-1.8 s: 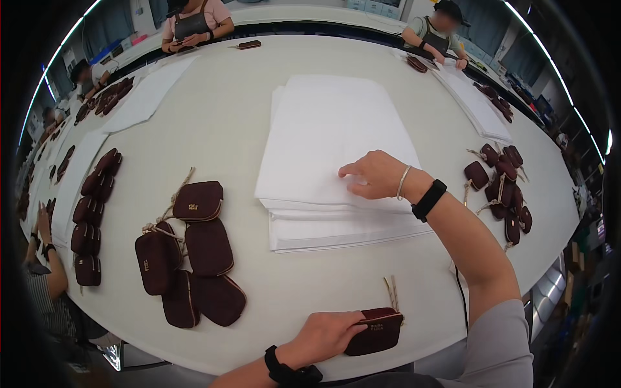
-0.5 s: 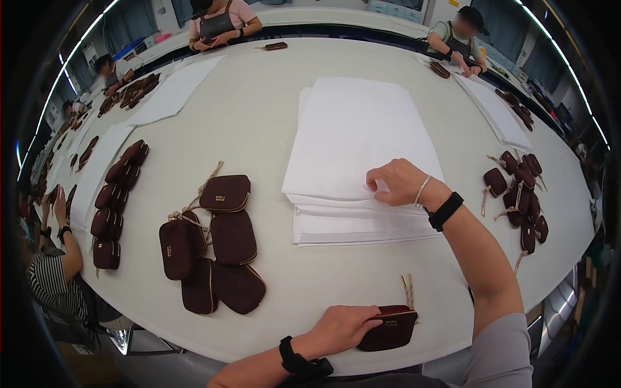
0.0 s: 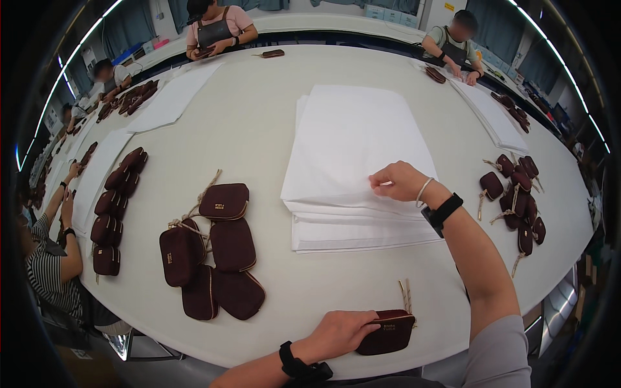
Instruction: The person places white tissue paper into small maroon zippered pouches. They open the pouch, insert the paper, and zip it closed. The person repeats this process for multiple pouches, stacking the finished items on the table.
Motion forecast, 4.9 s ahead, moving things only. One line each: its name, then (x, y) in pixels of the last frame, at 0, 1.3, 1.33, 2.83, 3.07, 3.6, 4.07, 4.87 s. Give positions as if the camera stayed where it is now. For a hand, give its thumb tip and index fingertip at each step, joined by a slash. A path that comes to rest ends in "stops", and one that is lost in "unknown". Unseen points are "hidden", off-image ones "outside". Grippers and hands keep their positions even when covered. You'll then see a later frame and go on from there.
maroon zippered pouch: (384, 332) (375, 333) (374, 333) (369, 359) (375, 369) outside outside outside
white tissue paper sheet: (357, 147) (355, 221) (350, 223) (360, 270) (336, 316) (336, 318) (330, 321) (348, 325)
left hand: (377, 326)/(378, 319) (374, 332)/(373, 313) (373, 332)/(372, 315) (346, 375)/(365, 370) (350, 378)/(361, 356) outside/(369, 375) (352, 382)/(363, 375) outside
right hand: (377, 189)/(377, 189) (445, 281)/(430, 269) (444, 282)/(428, 271) (413, 318)/(416, 297) (387, 379)/(370, 367) (389, 383)/(369, 381) (388, 386)/(370, 379) outside

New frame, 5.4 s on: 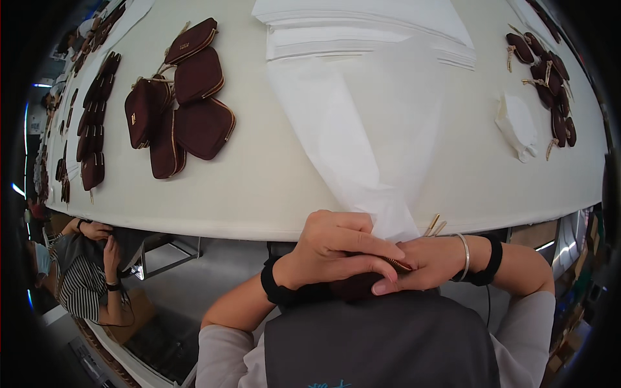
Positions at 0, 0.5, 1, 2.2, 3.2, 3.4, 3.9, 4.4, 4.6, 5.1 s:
maroon zippered pouch: (367, 279) (355, 223) (372, 207) (377, 210) (393, 242) (383, 244) (387, 249) (386, 251) (380, 251) (381, 246)
white tissue paper sheet: (359, 145) (399, 113) (413, 113) (432, 132) (381, 123) (423, 131) (435, 129) (415, 136) (435, 158) (435, 156)
left hand: (386, 277)/(395, 248) (378, 219)/(369, 169) (370, 211)/(357, 141) (378, 184)/(375, 129) (369, 239)/(365, 223) (362, 241)/(349, 229) (371, 243)/(357, 226) (369, 251)/(365, 233) (374, 247)/(366, 232) (385, 235)/(374, 222)
right hand: (373, 292)/(392, 289) (377, 249)/(337, 226) (423, 197)/(353, 181) (407, 257)/(353, 225) (417, 191)/(422, 174) (445, 215)/(445, 205) (412, 238)/(406, 206) (407, 242)/(390, 240) (399, 259)/(396, 265) (382, 250)/(395, 240)

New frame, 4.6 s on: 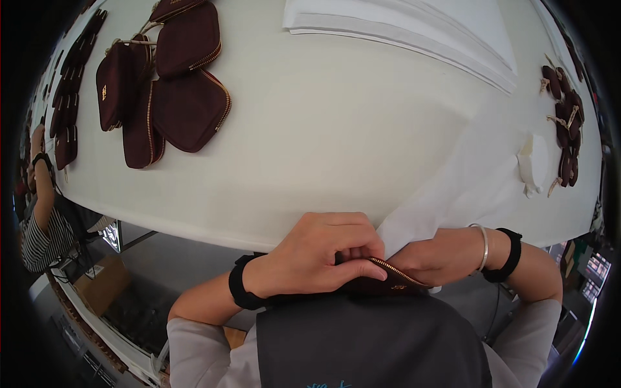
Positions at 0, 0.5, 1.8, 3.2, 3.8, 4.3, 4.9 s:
maroon zippered pouch: (386, 279) (389, 278) (388, 258) (496, 288) (465, 179) (462, 183) (413, 207)
white tissue paper sheet: (456, 184) (461, 188) (518, 259) (449, 343) (477, 294) (428, 285) (484, 243)
left hand: (380, 274)/(375, 258) (396, 267)/(386, 251) (418, 281)/(432, 186) (490, 311)/(545, 205) (472, 199)/(467, 147) (463, 236)/(460, 154) (411, 219)/(415, 168)
right hand: (399, 283)/(394, 286) (385, 273)/(399, 263) (469, 310)/(365, 218) (525, 355)/(478, 205) (428, 304)/(443, 215) (447, 217)/(452, 200) (428, 238)/(423, 227)

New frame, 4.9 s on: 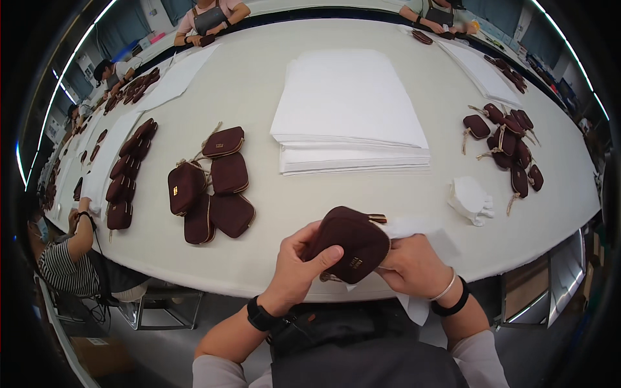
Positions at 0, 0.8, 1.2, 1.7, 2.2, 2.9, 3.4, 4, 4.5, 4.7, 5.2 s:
maroon zippered pouch: (349, 244) (353, 274) (353, 308) (358, 320) (362, 310) (349, 282) (344, 269) (347, 274) (356, 287) (361, 308) (359, 335)
white tissue paper sheet: (412, 257) (363, 196) (345, 234) (375, 269) (361, 248) (352, 223) (370, 204) (371, 210) (354, 220) (333, 251) (337, 265)
left hand: (341, 243)/(346, 226) (326, 277)/(310, 232) (334, 306)/(329, 295) (334, 309)/(332, 303) (337, 296)/(332, 297) (327, 263)/(318, 259) (352, 260)/(352, 249) (359, 263)/(354, 255) (356, 300)/(351, 279) (357, 319)/(355, 304) (349, 340)/(352, 336)
right hand: (371, 266)/(362, 257) (379, 265)/(374, 257) (381, 296)/(376, 288) (383, 326)/(367, 311) (381, 306)/(374, 311) (376, 281)/(365, 280) (355, 268)/(353, 269) (367, 291)/(358, 284) (371, 292)/(365, 285) (371, 299)/(369, 301) (396, 339)/(381, 345)

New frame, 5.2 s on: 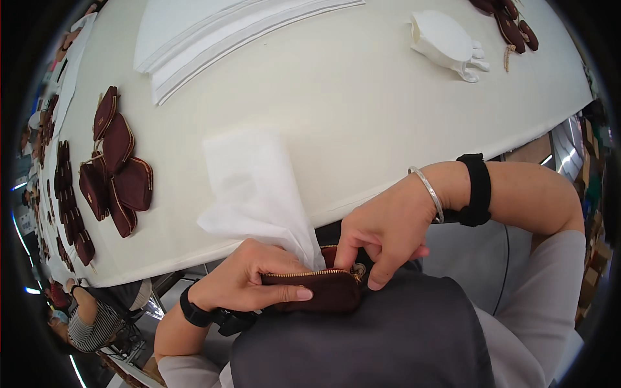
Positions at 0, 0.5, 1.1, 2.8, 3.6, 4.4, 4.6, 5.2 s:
maroon zippered pouch: (318, 288) (239, 187) (252, 169) (213, 169) (202, 162) (209, 160) (217, 165) (239, 173)
white tissue paper sheet: (257, 194) (177, 84) (278, 60) (304, 154) (287, 131) (257, 110) (270, 106) (271, 107)
thin wooden stick: hidden hidden hidden outside outside (318, 144) (307, 153) (291, 169)
left hand: (308, 298)/(311, 289) (216, 196)/(235, 185) (245, 160)/(259, 150) (237, 220)/(226, 185) (237, 213)/(169, 154) (219, 162)/(222, 132) (237, 160)/(235, 146) (253, 157)/(245, 152)
right hand: (371, 290)/(355, 293) (285, 222)/(262, 205) outside outside outside (355, 145)/(342, 143) (332, 150)/(319, 146) (333, 155)/(294, 158)

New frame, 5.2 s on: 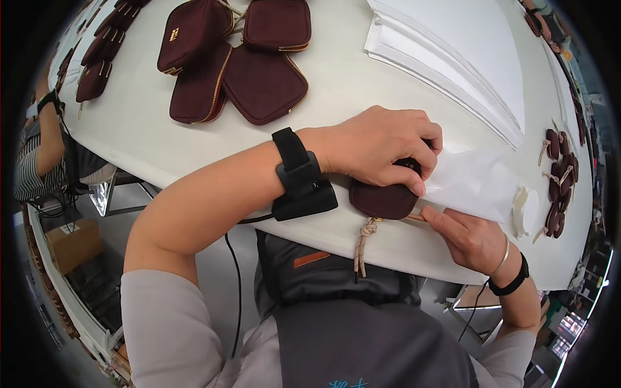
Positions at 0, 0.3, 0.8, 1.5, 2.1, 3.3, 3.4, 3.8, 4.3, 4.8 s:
maroon zippered pouch: (386, 186) (386, 187) (389, 184) (388, 183) (384, 200) (398, 289) (398, 291) (410, 306) (406, 315) (395, 310)
white tissue paper sheet: (468, 182) (468, 187) (467, 181) (467, 177) (460, 205) (421, 206) (428, 212) (458, 231) (461, 251) (448, 241)
thin wooden stick: (419, 217) (417, 219) (429, 217) (442, 209) (498, 233) (495, 167) stops
left hand: (416, 190)/(409, 179) (414, 191)/(411, 179) (417, 189)/(415, 177) (413, 187)/(411, 174) (404, 191)/(416, 178) (370, 296)/(366, 286) (376, 294)/(371, 285) (398, 306)/(393, 294) (386, 327)/(385, 309) (375, 321)/(368, 309)
right hand: (445, 230)/(426, 211) (446, 236)/(423, 212) (439, 228)/(433, 215) (451, 228)/(446, 211) (447, 226)/(436, 209) (428, 268)/(422, 274) (429, 273)/(424, 278) (399, 312)/(407, 290) (399, 319)/(398, 304) (394, 309)/(399, 303)

